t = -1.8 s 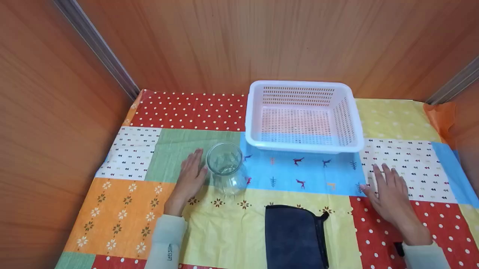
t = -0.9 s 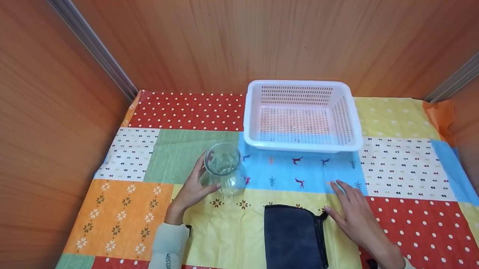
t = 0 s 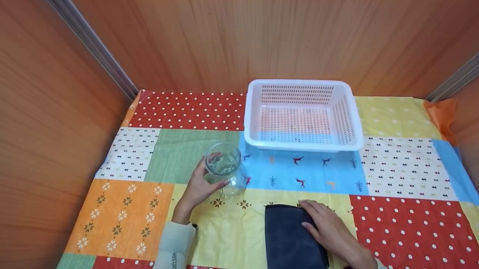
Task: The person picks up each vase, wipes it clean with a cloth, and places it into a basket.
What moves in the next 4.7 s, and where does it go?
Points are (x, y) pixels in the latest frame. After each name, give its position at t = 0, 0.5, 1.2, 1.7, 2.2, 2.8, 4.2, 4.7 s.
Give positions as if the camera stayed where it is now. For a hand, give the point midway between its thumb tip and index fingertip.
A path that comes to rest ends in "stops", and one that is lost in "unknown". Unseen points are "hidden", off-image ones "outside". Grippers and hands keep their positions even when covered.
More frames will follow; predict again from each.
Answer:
clear glass vase: (226, 170) (226, 171) (226, 170) (237, 174) (244, 176) (254, 179) (273, 184) (274, 183)
dark gray and pink folded cloth: (295, 237) (295, 236) (295, 237) (296, 238) (298, 239) (301, 238) (309, 234) (310, 226)
left hand: (221, 167) (221, 167) (222, 167) (231, 172) (238, 174) (248, 176) (268, 182) (269, 180)
right hand: (297, 213) (294, 214) (295, 216) (299, 217) (304, 219) (308, 220) (321, 215) (325, 213)

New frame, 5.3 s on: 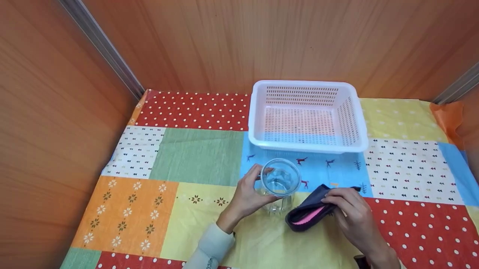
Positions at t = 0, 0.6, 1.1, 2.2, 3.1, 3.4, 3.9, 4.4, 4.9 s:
dark gray and pink folded cloth: (312, 209) (308, 199) (301, 195) (299, 190) stops
right hand: (323, 201) (317, 192) (306, 184) (294, 181) (294, 184) stops

